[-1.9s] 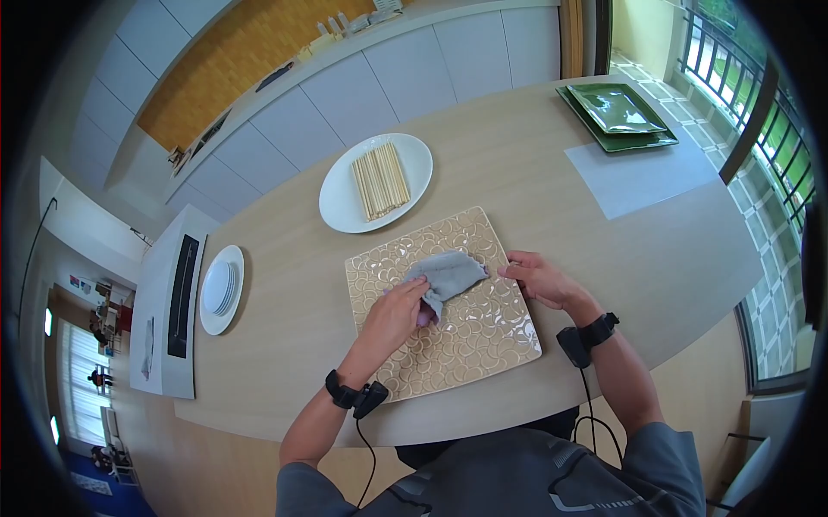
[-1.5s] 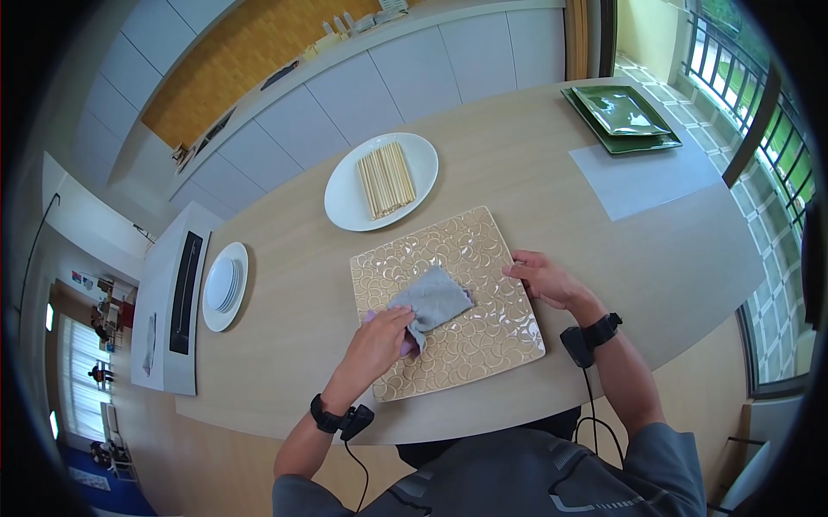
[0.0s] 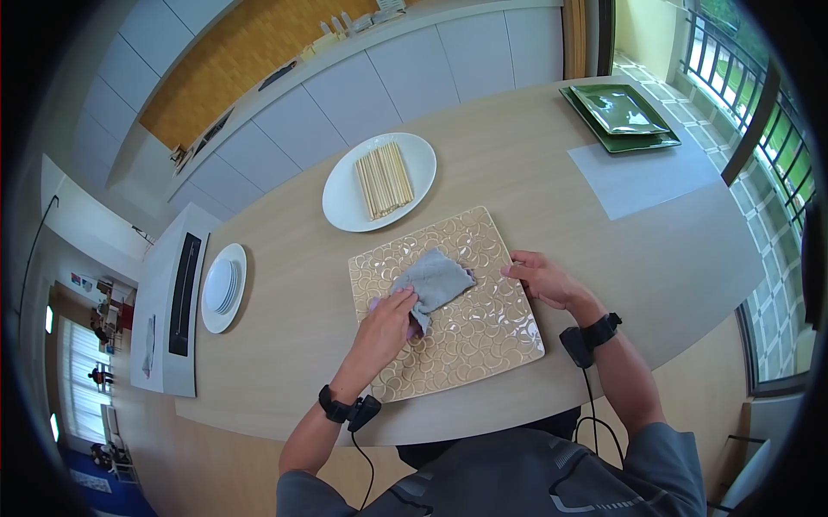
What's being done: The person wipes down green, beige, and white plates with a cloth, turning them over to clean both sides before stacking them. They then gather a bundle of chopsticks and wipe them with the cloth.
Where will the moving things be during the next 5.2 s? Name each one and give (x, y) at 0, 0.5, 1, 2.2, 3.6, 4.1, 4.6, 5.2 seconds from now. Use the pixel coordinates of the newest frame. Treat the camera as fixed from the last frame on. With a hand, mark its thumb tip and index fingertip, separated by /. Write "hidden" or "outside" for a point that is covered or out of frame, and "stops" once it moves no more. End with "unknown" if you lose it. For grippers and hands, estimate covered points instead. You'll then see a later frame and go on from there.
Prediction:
grey and purple cloth: (431, 284) (458, 322) (471, 290) (440, 349) (519, 332) (489, 355) (434, 371) (428, 346)
left hand: (406, 316)/(414, 296) (421, 347)/(437, 330) (440, 318)/(455, 298) (408, 376)/(412, 368) (498, 374)/(501, 354) (458, 393)/(462, 376) (406, 403)/(410, 387) (398, 366)/(402, 358)

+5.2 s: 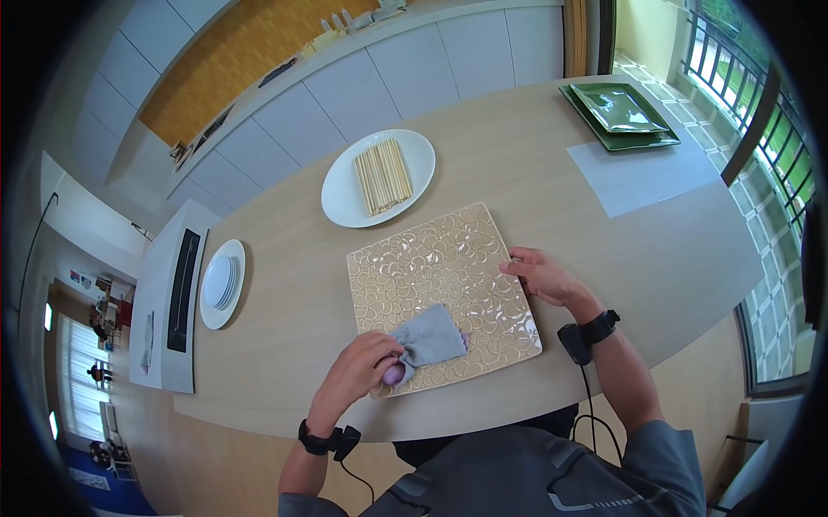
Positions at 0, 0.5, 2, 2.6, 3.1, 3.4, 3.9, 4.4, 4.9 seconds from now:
grey and purple cloth: (426, 341) (438, 302) (534, 236) (519, 260) (525, 264) (529, 261) stops
left hand: (396, 362)/(400, 354) (412, 326)/(422, 297) (356, 301)/(334, 284) (363, 301)/(374, 303) (366, 288)/(378, 292) (370, 281)/(383, 292) (373, 277)/(384, 291) (367, 283)/(361, 293) (451, 356)/(434, 310)
right hand: (502, 267)/(491, 263) (502, 267)/(491, 263) (546, 221)/(542, 204) (502, 263)/(501, 251) (501, 267)/(503, 255) (503, 263)/(502, 248) (504, 265)/(505, 249) (506, 265)/(504, 247) (502, 263)/(503, 242)

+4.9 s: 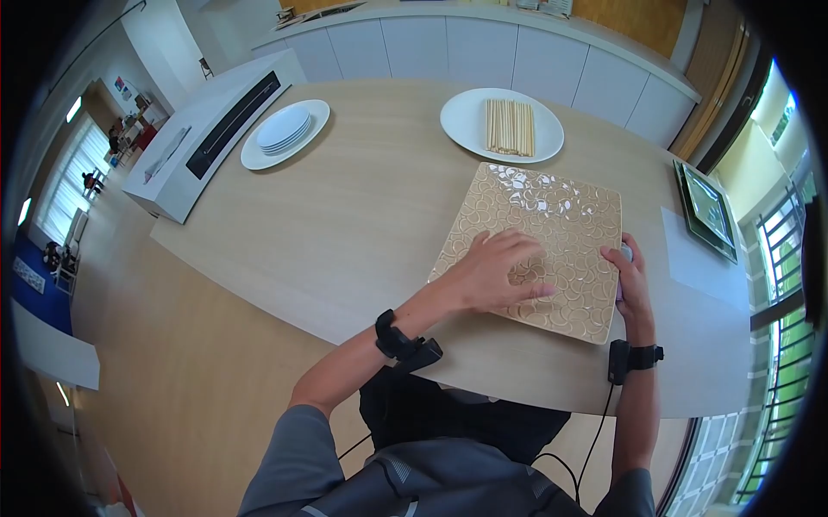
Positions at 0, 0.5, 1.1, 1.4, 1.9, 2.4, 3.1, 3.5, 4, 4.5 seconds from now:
beige square patterned plate: (536, 246) (529, 243) (521, 231) (503, 213) (480, 169) (486, 154) (463, 147) (450, 143) stops
grey and purple cloth: (625, 256) (627, 242) (622, 200) (603, 157) (573, 153) (538, 111) (511, 166) (508, 149) (504, 172) (516, 150)
left hand: (549, 296)/(540, 250) (544, 342)/(559, 276) (521, 310)/(552, 259) (504, 290)/(532, 231) (476, 253)/(489, 197) (467, 231)/(471, 203) (456, 208)/(462, 205) (447, 206)/(449, 199) (442, 204)/(441, 194) (444, 205)/(444, 200)
right hand: (605, 248)/(608, 234) (604, 236)/(608, 223) (596, 197)/(600, 188) (572, 149)/(579, 149) (573, 119)/(568, 117) (537, 125)/(553, 96) (512, 153)/(505, 167) (505, 148)/(512, 135) (502, 167)/(507, 166) (513, 141)/(516, 131)

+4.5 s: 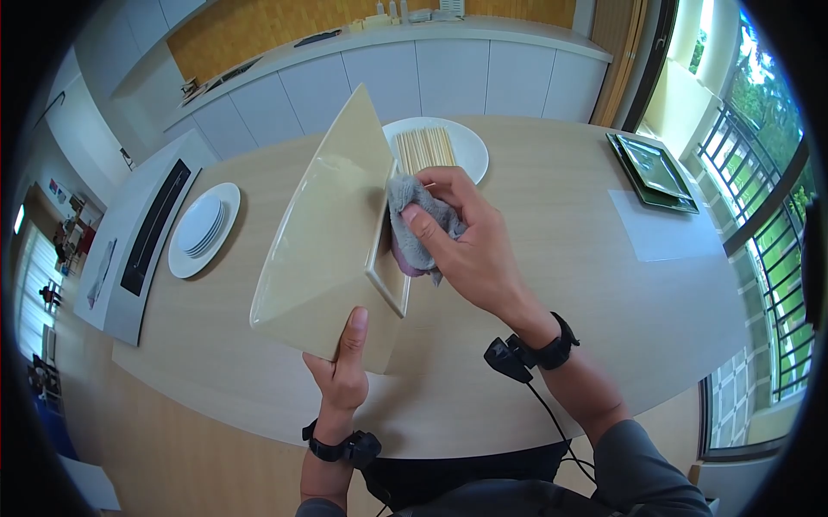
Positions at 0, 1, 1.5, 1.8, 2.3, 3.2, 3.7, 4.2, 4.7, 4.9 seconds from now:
grey and purple cloth: (419, 225) (394, 197) (430, 241) (427, 269) (415, 332) (361, 199) (358, 111) (397, 130) (429, 218) (430, 237)
right hand: (412, 216)/(414, 198) (400, 217)/(387, 170) (424, 221)/(418, 208) (423, 248)/(418, 250) (408, 303)/(409, 307) (372, 212)/(360, 175) (372, 110)/(346, 93) (388, 118)/(378, 108) (411, 193)/(398, 189) (418, 214)/(404, 209)

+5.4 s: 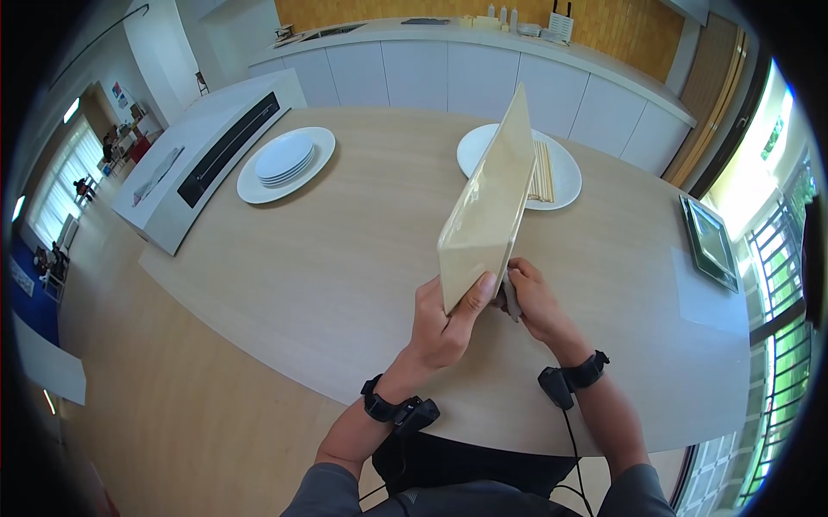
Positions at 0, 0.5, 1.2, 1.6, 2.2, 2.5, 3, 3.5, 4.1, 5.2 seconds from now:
grey and purple cloth: (508, 296) (498, 328) (536, 264) (522, 198) (530, 185) (535, 183) (533, 208) (538, 213) (536, 212) (528, 216)
right hand: (509, 269)/(495, 268) (498, 304)/(489, 305) (554, 240)/(539, 228) (523, 223)/(519, 197) (529, 198)/(526, 172) (534, 188)/(533, 165) (526, 206)/(531, 182) (523, 217)/(531, 187) (532, 217)/(533, 188) (529, 218)/(525, 197)

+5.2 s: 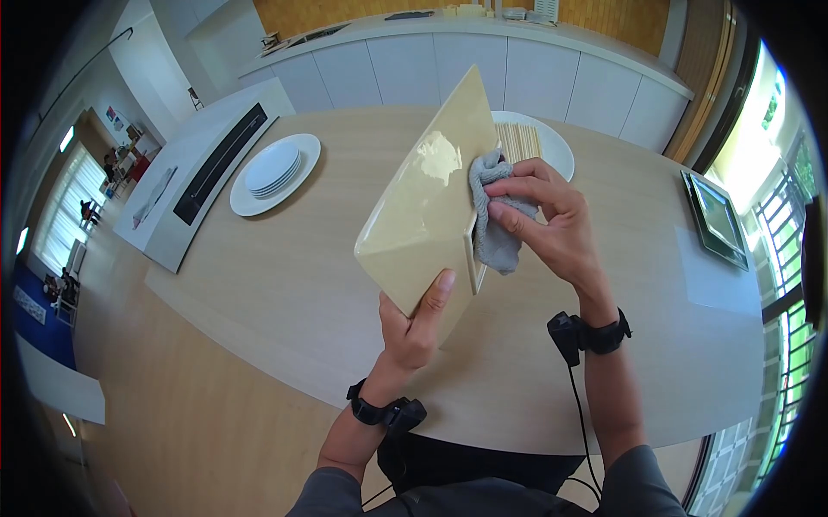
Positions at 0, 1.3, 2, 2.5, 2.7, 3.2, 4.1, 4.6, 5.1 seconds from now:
grey and purple cloth: (497, 209) (504, 198) (500, 197) (460, 208) (440, 209) (455, 183) (504, 178) (506, 220) (490, 282)
right hand: (498, 212)/(492, 190) (514, 189)/(501, 166) (511, 197)/(496, 171) (475, 243)/(447, 214) (453, 259)/(441, 234) (466, 232)/(448, 201) (514, 176)/(510, 150) (513, 213)/(504, 208) (491, 268)/(479, 280)

